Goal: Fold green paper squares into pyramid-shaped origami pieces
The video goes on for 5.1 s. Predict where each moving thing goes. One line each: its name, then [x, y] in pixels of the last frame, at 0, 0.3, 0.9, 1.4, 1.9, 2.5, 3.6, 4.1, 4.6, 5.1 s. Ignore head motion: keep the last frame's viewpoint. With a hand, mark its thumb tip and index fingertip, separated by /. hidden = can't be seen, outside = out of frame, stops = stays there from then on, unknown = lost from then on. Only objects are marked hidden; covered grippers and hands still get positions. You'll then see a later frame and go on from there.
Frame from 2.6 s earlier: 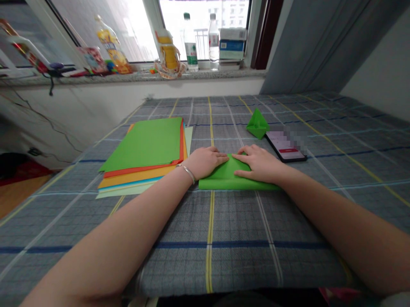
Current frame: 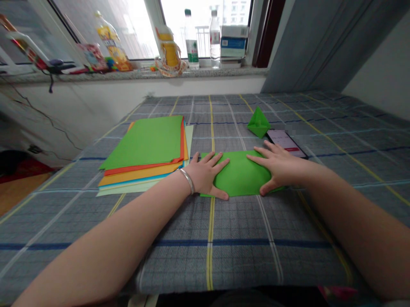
green paper sheet being folded: [240, 174] [241, 173] [240, 174] [243, 171] [234, 155] [233, 154] [225, 149] [238, 153] stops
left hand: [230, 201]/[230, 161] [218, 203]/[222, 160] [215, 204]/[217, 158] [239, 199]/[241, 184] [237, 175]/[235, 173] [234, 173]/[231, 171] [220, 160]/[220, 161] [230, 162]/[232, 163] [234, 165]/[233, 166] [234, 168]/[233, 169]
right hand: [260, 194]/[247, 156] [268, 192]/[255, 156] [269, 194]/[253, 157] [258, 191]/[240, 165] [241, 175]/[243, 174] [246, 172]/[246, 175] [258, 162]/[259, 158] [250, 162]/[249, 163] [240, 166]/[240, 166] [238, 169]/[241, 172]

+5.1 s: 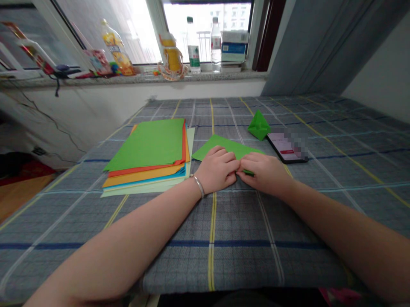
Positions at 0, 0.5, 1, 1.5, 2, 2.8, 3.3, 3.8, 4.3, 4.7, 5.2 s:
green paper sheet being folded: [237, 153] [240, 155] [241, 155] [241, 156] [241, 158] [244, 161] [236, 160] [245, 162] [250, 157] [248, 159] [247, 162]
left hand: [235, 170]/[234, 171] [227, 167]/[227, 166] [213, 161]/[215, 159] [204, 158]/[205, 157] [200, 157]/[202, 155] [216, 160]/[206, 156] [214, 159]/[215, 154] [231, 157]/[232, 155] [234, 166]/[235, 168] [231, 155]/[240, 150] [233, 152]/[233, 160]
right hand: [239, 171]/[242, 174] [250, 174]/[250, 177] [254, 175]/[257, 178] [255, 180]/[257, 181] [259, 180]/[261, 180] [271, 163]/[260, 164] [258, 164]/[253, 163] [253, 159]/[254, 161] [257, 150]/[259, 153] [255, 151]/[257, 154] [253, 153]/[255, 150]

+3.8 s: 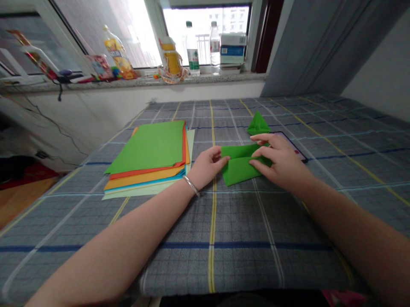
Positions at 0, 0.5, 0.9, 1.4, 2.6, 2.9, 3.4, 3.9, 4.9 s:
green paper sheet being folded: [244, 163] [249, 158] [247, 160] [246, 164] [244, 164] [242, 159] [240, 161] [238, 168] [238, 170]
left hand: [231, 159]/[231, 156] [233, 167]/[234, 170] [230, 157]/[239, 151] [232, 154]/[232, 162] [224, 147]/[233, 148] [214, 142]/[223, 142] [215, 144]/[219, 143] [215, 158]/[218, 158] [226, 166]/[235, 163]
right hand: [251, 160]/[253, 163] [256, 152]/[258, 155] [254, 153]/[256, 155] [252, 155]/[254, 152] [251, 154]/[249, 150] [256, 148]/[256, 143] [255, 148]/[256, 143] [250, 158]/[247, 154] [250, 159]/[247, 157]

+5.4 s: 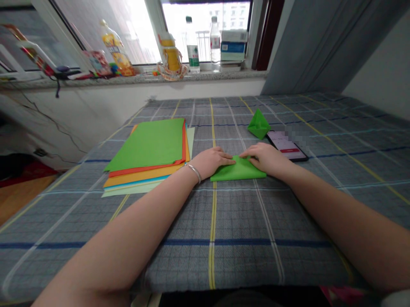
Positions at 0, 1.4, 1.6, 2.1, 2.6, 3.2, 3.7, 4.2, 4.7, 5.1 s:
green paper sheet being folded: [238, 169] [239, 169] [238, 170] [236, 170] [236, 170] [236, 170] [236, 168] [236, 168] [240, 158] [243, 148]
left hand: [225, 163]/[235, 162] [237, 174]/[236, 161] [238, 178]/[236, 160] [226, 183]/[228, 158] [216, 185]/[222, 157] [214, 187]/[214, 152] [209, 185]/[215, 149] [222, 174]/[217, 140] [231, 157]/[227, 132] [229, 162]/[228, 169]
right hand: [251, 158]/[240, 157] [233, 181]/[233, 155] [235, 183]/[233, 154] [241, 185]/[237, 155] [253, 184]/[247, 157] [258, 182]/[251, 156] [257, 184]/[248, 154] [252, 176]/[246, 148] [254, 152]/[254, 144] [258, 144]/[259, 140]

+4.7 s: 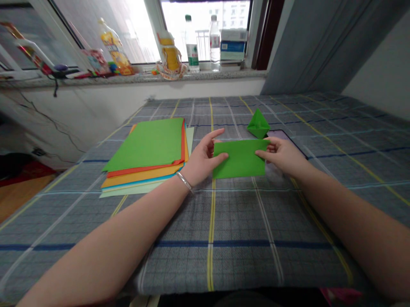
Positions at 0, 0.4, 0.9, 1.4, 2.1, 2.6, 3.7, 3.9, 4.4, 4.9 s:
green paper sheet being folded: [240, 159] [243, 149] [238, 150] [238, 153] [240, 158] [246, 164] [237, 154] [231, 149] [234, 150] [234, 154]
left hand: [230, 158]/[226, 132] [229, 163]/[228, 170] [226, 156]/[221, 143] [237, 157]/[238, 159] [239, 166]/[236, 167] [238, 165]/[236, 168] [223, 152]/[223, 155] [211, 144]/[212, 147] [225, 153]/[226, 155] [231, 163]/[231, 164]
right hand: [254, 152]/[254, 144] [258, 145]/[259, 141] [250, 161]/[249, 161] [247, 164]/[245, 166] [244, 167]/[243, 168] [246, 167]/[245, 169] [263, 158]/[261, 157] [267, 152]/[265, 151] [250, 157]/[241, 151] [239, 168]/[233, 162]

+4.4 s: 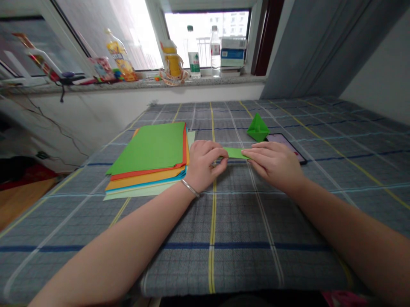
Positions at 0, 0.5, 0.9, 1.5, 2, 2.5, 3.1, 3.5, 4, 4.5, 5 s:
green paper sheet being folded: [234, 153] [234, 158] [234, 161] [236, 160] [245, 156] [234, 153] [237, 143] [249, 155] [246, 165] [236, 156] [238, 160]
left hand: [226, 157]/[226, 159] [231, 166]/[231, 167] [225, 164]/[224, 166] [216, 160]/[215, 162] [202, 150]/[202, 151] [214, 147]/[220, 152] [214, 151]/[221, 146] [233, 172]/[243, 175] [231, 175]/[238, 165] [224, 170]/[227, 155] [225, 173]/[232, 158]
right hand: [249, 161]/[241, 155] [239, 171]/[233, 165] [242, 171]/[233, 166] [249, 165]/[241, 163] [259, 155]/[249, 152] [250, 162]/[241, 158] [250, 160]/[256, 128] [265, 152]/[256, 140] [255, 169]/[245, 146] [251, 173]/[237, 154] [254, 184]/[235, 176]

